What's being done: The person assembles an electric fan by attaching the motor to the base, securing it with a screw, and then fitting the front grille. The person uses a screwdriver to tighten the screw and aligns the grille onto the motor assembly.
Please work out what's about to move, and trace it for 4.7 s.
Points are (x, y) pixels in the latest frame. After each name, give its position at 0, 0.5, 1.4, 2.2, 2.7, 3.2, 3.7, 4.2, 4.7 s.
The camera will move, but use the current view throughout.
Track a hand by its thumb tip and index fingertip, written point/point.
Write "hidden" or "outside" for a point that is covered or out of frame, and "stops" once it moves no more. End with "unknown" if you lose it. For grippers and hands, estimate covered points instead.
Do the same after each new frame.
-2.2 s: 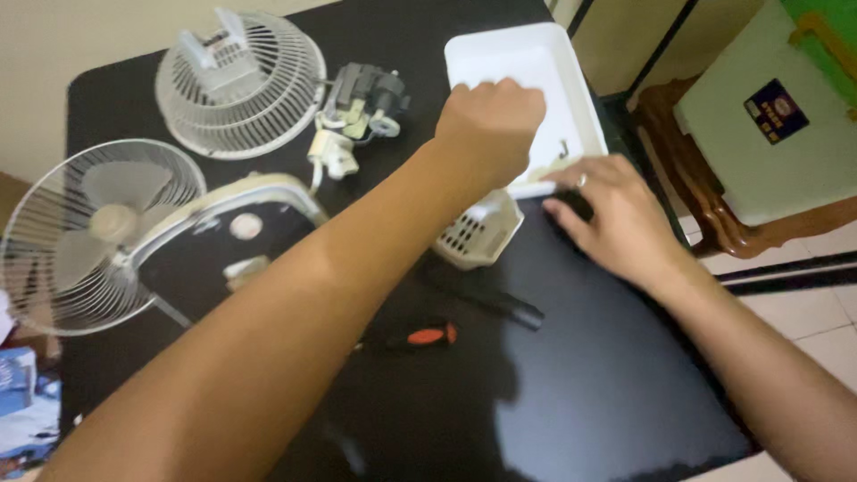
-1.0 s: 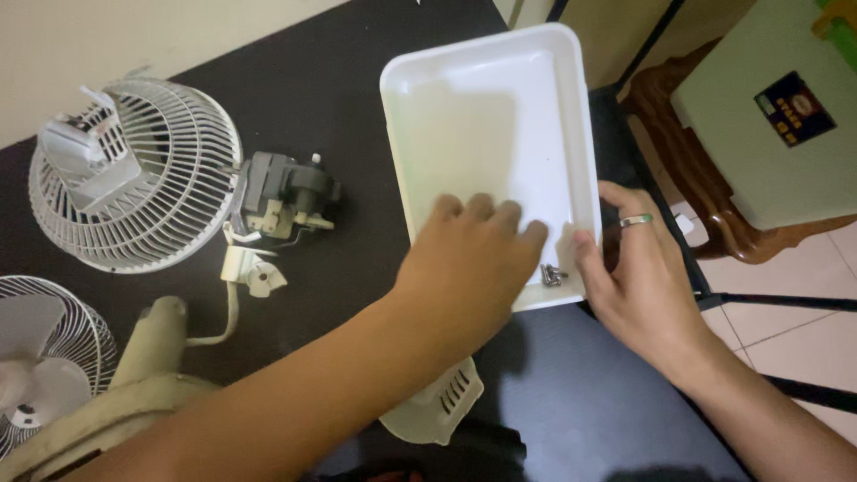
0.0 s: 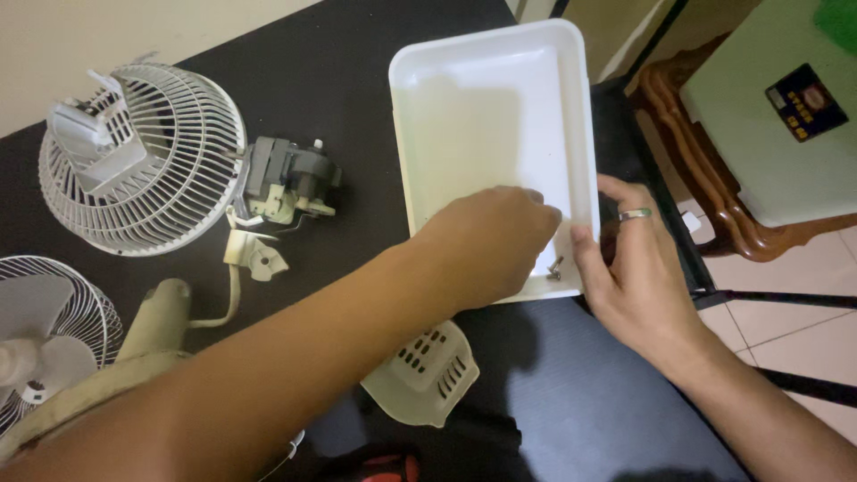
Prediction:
white plastic tray: (493, 158) (491, 175) (454, 222) stops
fan base with black bottom plate: (107, 388) (107, 388) (107, 388) (107, 388) (107, 388) (186, 414) (195, 397) (194, 397) (211, 384)
small metal screw: hidden hidden hidden hidden hidden (203, 336) (201, 330) (212, 298) (220, 294)
left hand: (527, 252)/(538, 237) (515, 284)/(504, 273) outside outside outside (161, 391)/(67, 368) (182, 371)/(107, 343) (177, 374)/(100, 345) (187, 356)/(106, 333)
right hand: (577, 228)/(600, 181) (577, 232)/(597, 180) (485, 250)/(481, 237) (467, 310)/(471, 286) outside (195, 364)/(190, 361) (191, 357)/(185, 352) (201, 323)/(210, 308) (272, 414)/(278, 398)

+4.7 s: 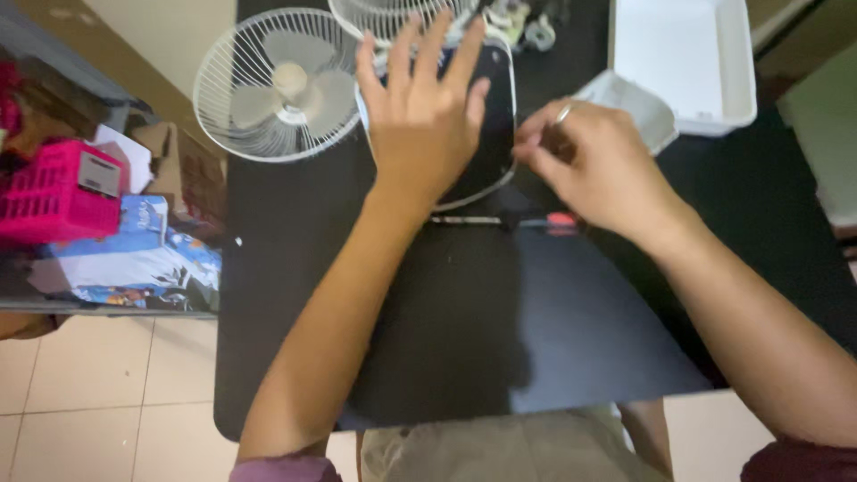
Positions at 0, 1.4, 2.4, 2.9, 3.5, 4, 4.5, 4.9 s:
black and red screwdriver: (516, 222) (628, 125) (611, 113) (606, 100) (590, 86) (597, 93) (596, 91) (595, 81)
right hand: (524, 151)/(530, 141) (657, 162)/(676, 133) (615, 149)/(661, 110) (616, 142)/(702, 72) (618, 114)/(671, 78) (614, 142)/(691, 77) (626, 119)/(678, 77) (627, 108)/(680, 75)

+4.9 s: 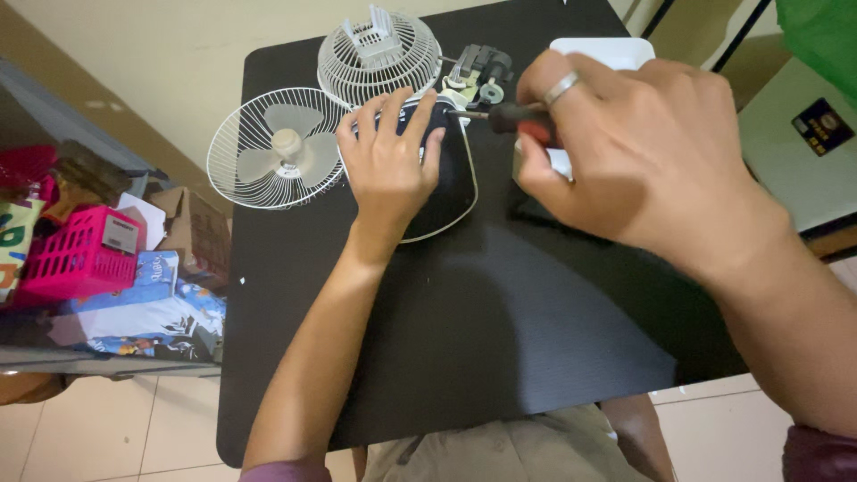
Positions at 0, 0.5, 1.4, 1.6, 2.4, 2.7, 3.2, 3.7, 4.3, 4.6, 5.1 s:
black and red screwdriver: (505, 118) (497, 122) (499, 127) (501, 126) (502, 124) (503, 118) (489, 126) (485, 120) (568, 122) (571, 128) (463, 178)
fan base with black bottom plate: (428, 171) (429, 172) (425, 174) (423, 173) (423, 174) (423, 172) (424, 171) (421, 170) (422, 176) (423, 176) (396, 180)
left hand: (439, 132)/(429, 95) (437, 132)/(427, 94) (432, 127)/(413, 86) (427, 123)/(416, 90) (426, 118)/(417, 94) (426, 118)/(419, 93) (427, 118)/(419, 92) (425, 117)/(418, 88) (439, 118)/(420, 95) (433, 117)/(422, 94) (406, 231)/(404, 213)
right hand: (519, 131)/(546, 106) (519, 119)/(534, 104) (528, 138)/(536, 111) (529, 144)/(537, 115) (512, 136)/(534, 100) (520, 128)/(534, 84) (506, 128)/(522, 104) (498, 117)/(521, 94) (634, 75)/(646, 95) (655, 84)/(652, 104) (497, 204)/(480, 193)

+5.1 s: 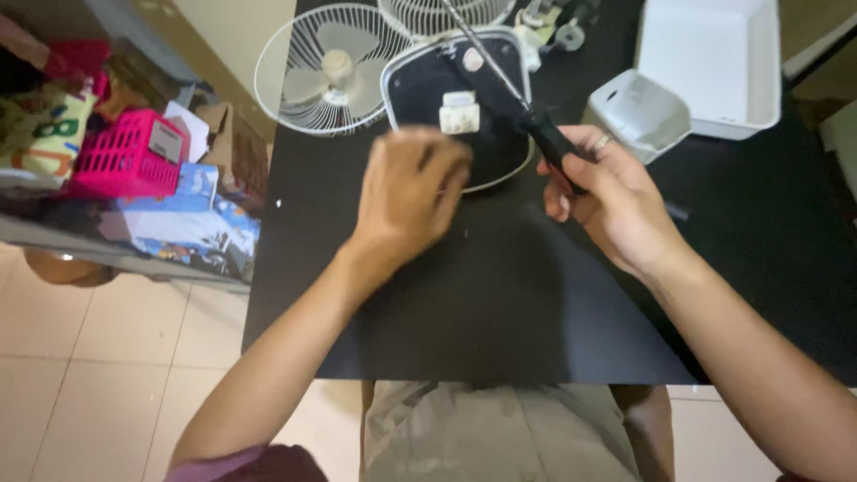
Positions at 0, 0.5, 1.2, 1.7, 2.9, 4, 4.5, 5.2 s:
black and red screwdriver: (536, 123) (498, 138) (421, 27) (410, 33) (477, 64) (504, 91) (456, 113) (406, 65)
fan base with black bottom plate: (459, 110) (459, 110) (446, 118) (452, 118) (464, 116) (479, 112) (476, 113) (466, 143)
small metal screw: (466, 233) (437, 171) (394, 83) (394, 79) (407, 81) (431, 74) (433, 78) hidden
left hand: (460, 174)/(462, 153) (446, 215)/(450, 208) (392, 90)/(390, 77) (393, 86)/(391, 76) (404, 85)/(407, 56) (429, 82)/(428, 45) (429, 82)/(430, 42) (430, 76)/(427, 36)
right hand: (569, 158)/(551, 143) (517, 155)/(509, 144) (424, 66)/(447, 43) (421, 68)/(440, 43) (501, 93)/(523, 51) (520, 106)/(540, 72) (485, 138)/(498, 133) (439, 67)/(462, 41)

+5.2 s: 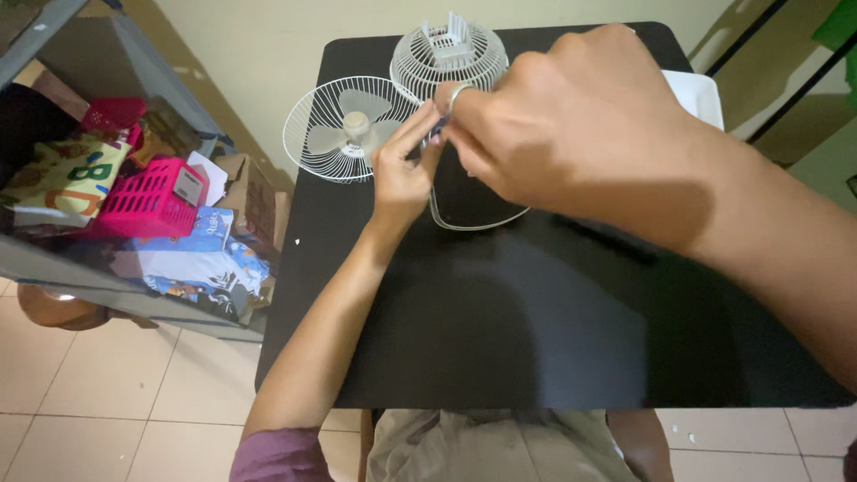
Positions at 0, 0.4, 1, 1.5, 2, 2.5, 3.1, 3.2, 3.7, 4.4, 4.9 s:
black and red screwdriver: (439, 123) (443, 123) (450, 123) (453, 135) (454, 135) (455, 126) (492, 145) (495, 146) (489, 153) (487, 147) (622, 106)
fan base with black bottom plate: (471, 187) (466, 189) (470, 170) (480, 167) (481, 170) (476, 167) (480, 165) (480, 164) (479, 166) (480, 158) (477, 158)
right hand: (465, 125)/(482, 107) (461, 145)/(471, 116) (489, 142)/(482, 96) (513, 155)/(498, 118) (474, 157)/(494, 114) (488, 151)/(498, 112) (508, 166)/(532, 131) (527, 181)/(535, 128) (513, 176)/(518, 148) (513, 170)/(523, 143) (686, 96)/(694, 98)

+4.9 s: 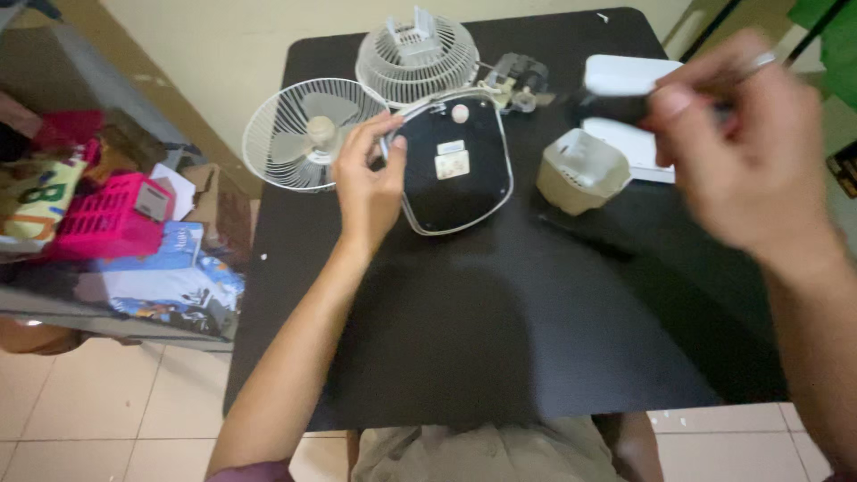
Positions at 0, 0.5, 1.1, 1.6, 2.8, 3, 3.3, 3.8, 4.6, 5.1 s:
black and red screwdriver: (589, 107) (686, 95) (749, 103) (738, 128) (755, 139) (773, 127) (757, 111) (582, 180) (448, 213) (441, 221)
fan base with black bottom plate: (449, 161) (444, 155) (441, 142) (441, 142) (441, 142) (441, 142) (441, 142) (441, 142) (443, 166) (445, 166)
small metal screw: hidden hidden hidden (668, 166) (700, 147) (706, 143) (688, 140) (518, 235) (414, 236) (414, 237)
left hand: (400, 141)/(399, 120) (397, 143)/(392, 120) (621, 132)/(633, 104) (658, 166)/(666, 144) (686, 170)/(689, 163) (696, 151)/(691, 143) (686, 135)/(686, 131) (506, 240)/(507, 222) (412, 240)/(380, 190) (413, 242)/(383, 191)
right hand: (655, 95)/(665, 96) (672, 125)/(657, 129) (702, 130)/(731, 133) (695, 161)/(723, 154) (722, 158)/(732, 164) (714, 147)/(741, 150) (689, 156)/(717, 153) (532, 241)/(556, 221) (422, 236)/(443, 235) (421, 235)/(438, 232)

